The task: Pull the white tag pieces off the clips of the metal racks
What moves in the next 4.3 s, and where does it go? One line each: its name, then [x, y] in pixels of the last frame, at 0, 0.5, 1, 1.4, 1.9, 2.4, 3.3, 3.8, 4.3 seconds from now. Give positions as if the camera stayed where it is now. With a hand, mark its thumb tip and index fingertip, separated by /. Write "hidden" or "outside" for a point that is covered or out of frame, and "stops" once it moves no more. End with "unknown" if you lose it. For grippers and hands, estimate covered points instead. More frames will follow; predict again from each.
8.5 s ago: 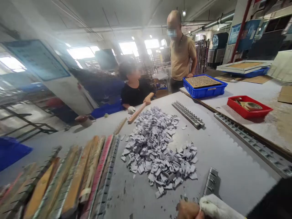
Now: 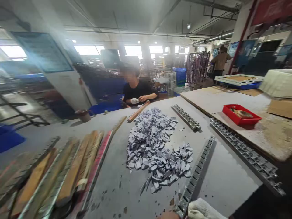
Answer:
long metal clip rack: [197, 175] [197, 175] [197, 175] [219, 170] [219, 164] [222, 164] [222, 165] [225, 169] [225, 169]

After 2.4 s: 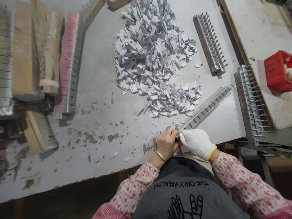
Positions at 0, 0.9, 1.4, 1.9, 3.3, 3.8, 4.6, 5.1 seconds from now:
long metal clip rack: [205, 111] [208, 113] [212, 117] [212, 117] hidden hidden [210, 121] [206, 123]
small white tag piece: hidden hidden [172, 136] [180, 154] hidden hidden hidden hidden
left hand: [176, 138]/[177, 131] [154, 114]/[150, 113] [170, 137]/[172, 140] [181, 153]/[178, 163] [183, 114]/[179, 115] unknown
right hand: [181, 137]/[186, 139] [181, 130]/[186, 137] [176, 133]/[178, 140] [184, 151]/[186, 161] unknown

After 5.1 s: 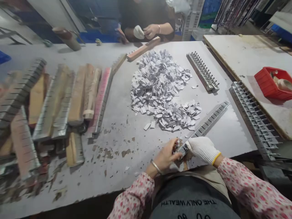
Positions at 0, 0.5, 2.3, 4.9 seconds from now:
long metal clip rack: [204, 127] [198, 128] [200, 124] [192, 121]
left hand: [178, 150]/[178, 140] [169, 128]/[170, 130] [180, 150]/[182, 138] [183, 135]/[181, 139]
right hand: [190, 144]/[191, 146] [184, 132]/[186, 138] unknown

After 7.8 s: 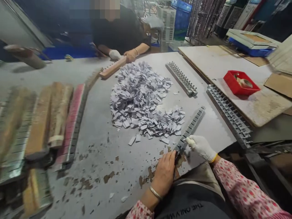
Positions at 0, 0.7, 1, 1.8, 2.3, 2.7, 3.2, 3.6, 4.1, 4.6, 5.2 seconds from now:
long metal clip rack: [188, 133] [187, 134] [177, 142] [179, 128] [184, 136] [186, 134] [179, 144] [181, 140] [181, 140] [181, 140] [183, 136]
small white tag piece: hidden hidden hidden hidden hidden hidden hidden [162, 139] [174, 160] [178, 163] hidden
left hand: [172, 164]/[176, 152] [172, 162]/[176, 150] [161, 139]/[164, 141] [170, 151]/[168, 156] [173, 163]/[176, 157] [174, 167]/[176, 151] [158, 135]/[159, 133] [161, 137]/[161, 135] [173, 162]/[169, 172] [178, 162]/[174, 175] [175, 163]/[177, 147]

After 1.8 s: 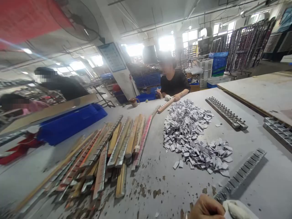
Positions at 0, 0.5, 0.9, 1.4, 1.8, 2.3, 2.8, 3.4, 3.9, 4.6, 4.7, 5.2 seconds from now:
long metal clip rack: [240, 176] [254, 196] [258, 195] [246, 212] [250, 204] [250, 204] [250, 204] [252, 196] [237, 213] outside stops
small white tag piece: hidden hidden hidden hidden [211, 186] outside outside hidden hidden hidden hidden hidden
small white tag piece: hidden hidden hidden hidden hidden hidden hidden hidden hidden [226, 210] outside outside
left hand: [226, 217]/outside outside outside [204, 176]/[205, 173] [208, 180]/[209, 178] outside outside outside/[241, 215] [198, 173]/[203, 173] [225, 213]/outside outside outside
right hand: [220, 198]/[219, 199] [249, 214]/outside [248, 197]/[263, 211] [246, 200]/[259, 214] [221, 207]/[221, 196] outside outside [251, 189]/[265, 204] [244, 196]/[257, 208] [232, 213]/[232, 212] outside outside

